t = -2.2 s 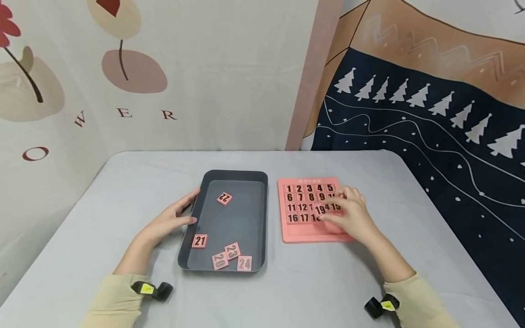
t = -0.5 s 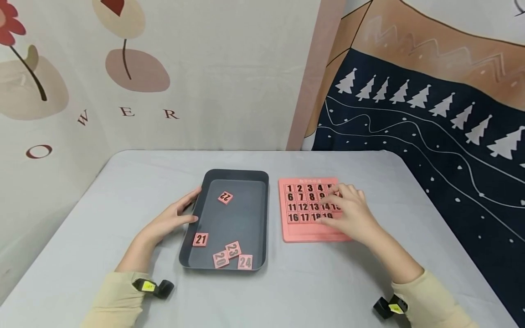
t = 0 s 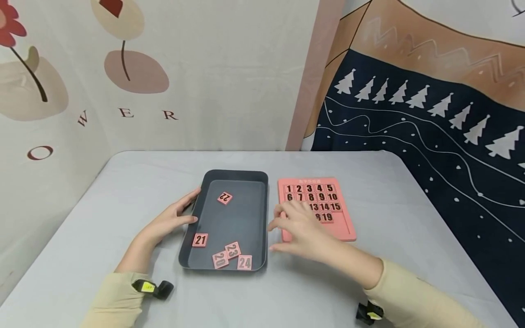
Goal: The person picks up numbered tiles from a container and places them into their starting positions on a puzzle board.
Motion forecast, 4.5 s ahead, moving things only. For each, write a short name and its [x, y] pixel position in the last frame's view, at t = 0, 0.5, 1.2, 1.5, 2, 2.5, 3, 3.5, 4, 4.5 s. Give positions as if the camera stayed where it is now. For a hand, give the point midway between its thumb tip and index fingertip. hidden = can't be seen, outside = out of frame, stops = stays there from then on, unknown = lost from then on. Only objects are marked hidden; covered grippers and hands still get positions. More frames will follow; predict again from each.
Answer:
pink tile number 20: [220, 260] [220, 260] [221, 258] [221, 258] [220, 254] [221, 254] [241, 241] [284, 229] [318, 214] [338, 214]
right hand: [262, 241] [225, 257] [215, 263] [214, 262] [216, 260] [215, 255] [236, 242] [276, 231] [311, 216] [331, 215]

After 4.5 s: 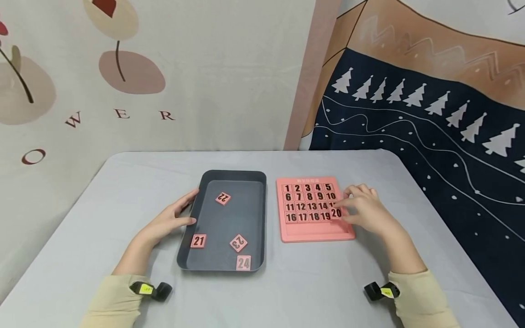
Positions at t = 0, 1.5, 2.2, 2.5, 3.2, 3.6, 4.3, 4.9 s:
pink tile number 21: [199, 241] [199, 241] [199, 241] [199, 241] [200, 243] [207, 240] [256, 229] [287, 223]
right hand: [329, 214] [270, 216] [205, 243] [197, 245] [195, 246] [204, 242] [252, 231] [283, 226]

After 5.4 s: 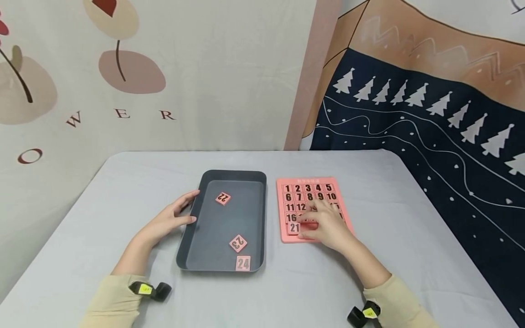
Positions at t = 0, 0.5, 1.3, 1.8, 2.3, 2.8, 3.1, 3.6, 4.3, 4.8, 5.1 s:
pink tile number 22: [223, 198] [223, 198] [223, 198] [223, 198] [222, 199] [221, 203] [222, 204] [234, 199] [275, 202] [298, 216] [305, 221]
right hand: [290, 230] [287, 230] [260, 212] [225, 199] [215, 200] [215, 202] [217, 203] [230, 203] [272, 207] [293, 223] [300, 231]

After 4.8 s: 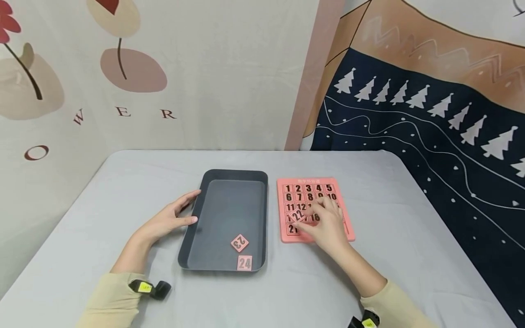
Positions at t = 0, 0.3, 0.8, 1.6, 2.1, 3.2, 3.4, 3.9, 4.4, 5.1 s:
pink tile number 22: [298, 216] [305, 221] [307, 227] [305, 228] [304, 228] hidden hidden hidden hidden hidden
right hand: [293, 223] [300, 231] [302, 236] [301, 237] [298, 229] [236, 227] [232, 232] [230, 243] stops

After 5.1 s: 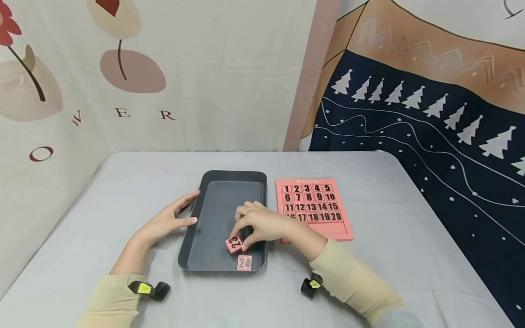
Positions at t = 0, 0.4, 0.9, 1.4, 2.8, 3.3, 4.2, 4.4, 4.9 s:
pink tile number 23: [234, 244] [247, 236] [280, 223] [309, 222] [316, 228] stops
right hand: [229, 246] [243, 240] [274, 230] [304, 229] [308, 227] [272, 230] [240, 262] stops

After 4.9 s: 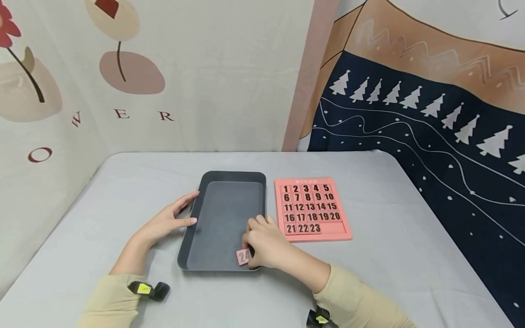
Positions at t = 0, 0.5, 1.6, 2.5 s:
pink tile number 24: [244, 257] [246, 246] [308, 226] hidden
right hand: [241, 260] [241, 250] [303, 228] unknown

